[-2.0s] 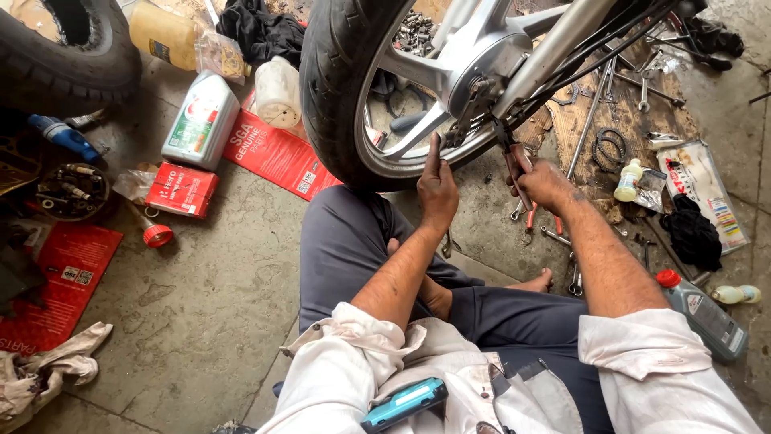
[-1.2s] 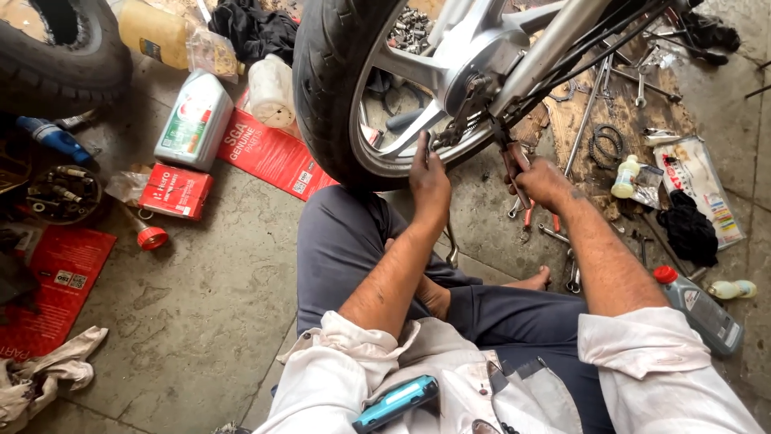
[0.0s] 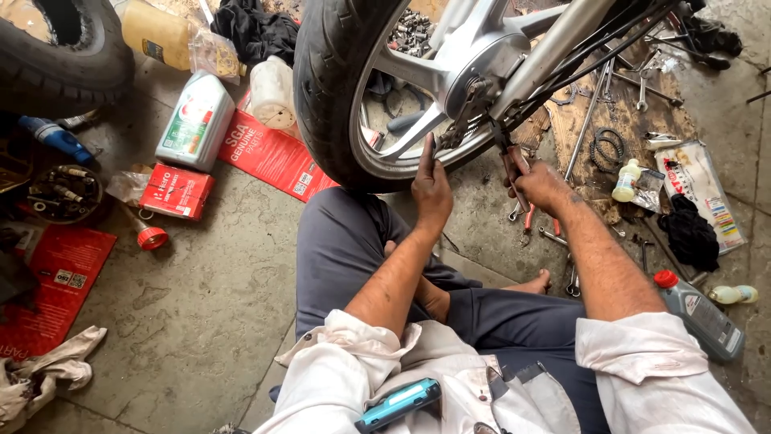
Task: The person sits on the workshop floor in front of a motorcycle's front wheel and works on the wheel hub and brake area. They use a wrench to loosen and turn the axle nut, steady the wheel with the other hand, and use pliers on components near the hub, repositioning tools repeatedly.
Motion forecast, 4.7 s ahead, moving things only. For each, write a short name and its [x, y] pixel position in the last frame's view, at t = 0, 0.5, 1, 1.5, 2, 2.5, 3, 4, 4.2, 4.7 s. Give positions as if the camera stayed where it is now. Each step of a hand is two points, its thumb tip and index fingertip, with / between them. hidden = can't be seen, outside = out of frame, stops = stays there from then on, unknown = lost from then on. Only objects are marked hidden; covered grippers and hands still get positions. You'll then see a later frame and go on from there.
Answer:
silver double-ended ring wrench: [434, 200] [435, 198] [473, 198] [430, 219] [428, 223] [431, 222] [428, 222] [425, 214] [421, 215] [412, 213]
pliers with faded red handles: [511, 158] [512, 158] [515, 160] [509, 162] [510, 196] [503, 173] [505, 171] [497, 168] stops
left hand: [436, 161]/[423, 133] [440, 155]/[430, 125] [444, 153]/[422, 140] [416, 177]/[399, 157] [414, 184]/[401, 166] [416, 182]/[404, 165] [418, 183]/[407, 165] [426, 176]/[419, 155] [431, 173]/[425, 152] [437, 172]/[430, 153]
right hand: [516, 183]/[512, 183] [518, 185]/[513, 183] [519, 186]/[515, 185] [514, 192]/[509, 182] [521, 225]/[512, 212] [510, 214]/[501, 195] [509, 210]/[503, 193] [494, 204]/[495, 190] [494, 203]/[491, 185] [493, 202]/[490, 184]

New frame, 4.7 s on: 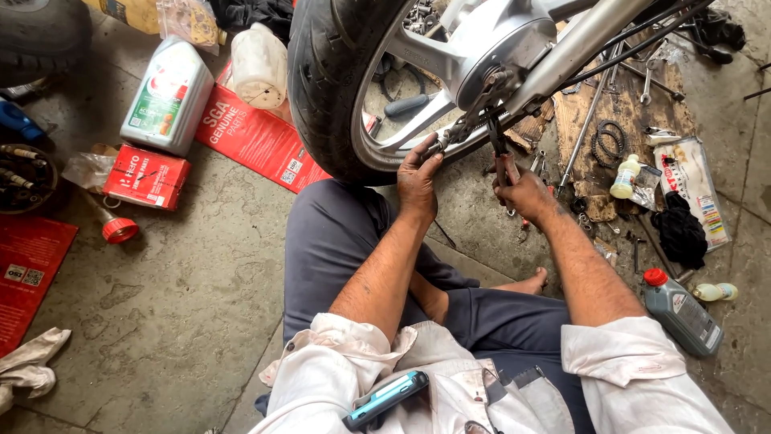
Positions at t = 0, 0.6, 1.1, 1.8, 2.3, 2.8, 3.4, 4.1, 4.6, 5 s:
silver double-ended ring wrench: [416, 200] [458, 213] [441, 241] [439, 221] stops
pliers with faded red handles: [502, 158] [502, 159] [492, 157] [485, 164] [489, 164] [490, 164] [482, 220] [499, 227] [522, 234] [527, 240]
left hand: [441, 157]/[435, 136] [438, 157]/[435, 141] [429, 201]/[411, 200] [426, 132]/[425, 148] [429, 133]/[428, 148] [426, 132]/[423, 148] [468, 123]/[462, 115] [460, 124]/[451, 120] [462, 126]/[453, 122] [454, 138]/[449, 128]
right hand: [495, 191]/[492, 173] [496, 195]/[491, 173] [487, 191]/[485, 175] [483, 192]/[486, 183] [485, 194]/[490, 170] [484, 194]/[489, 166] [484, 251]/[480, 221] [495, 254]/[494, 226] [513, 247]/[511, 222] [521, 251]/[521, 235]

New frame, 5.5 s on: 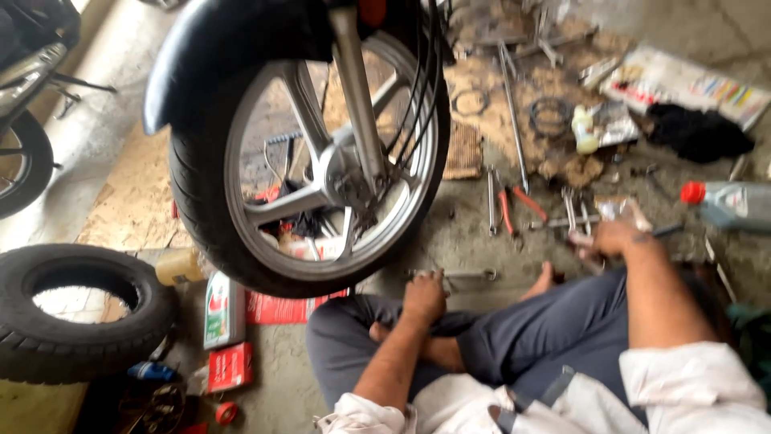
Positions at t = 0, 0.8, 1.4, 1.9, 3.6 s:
silver double-ended ring wrench: [454, 275] [444, 257] [464, 235] hidden hidden
pliers with faded red handles: [590, 245] [569, 229] [475, 236] [462, 194] [513, 202]
left hand: [442, 291]/[439, 272] [445, 260]/[446, 255] [481, 228]/[478, 239] [461, 228]/[441, 204] [544, 273]/[547, 268]
right hand: [579, 255]/[599, 249] [558, 227]/[579, 228] [485, 259]/[490, 236] [696, 346]/[697, 336] unknown

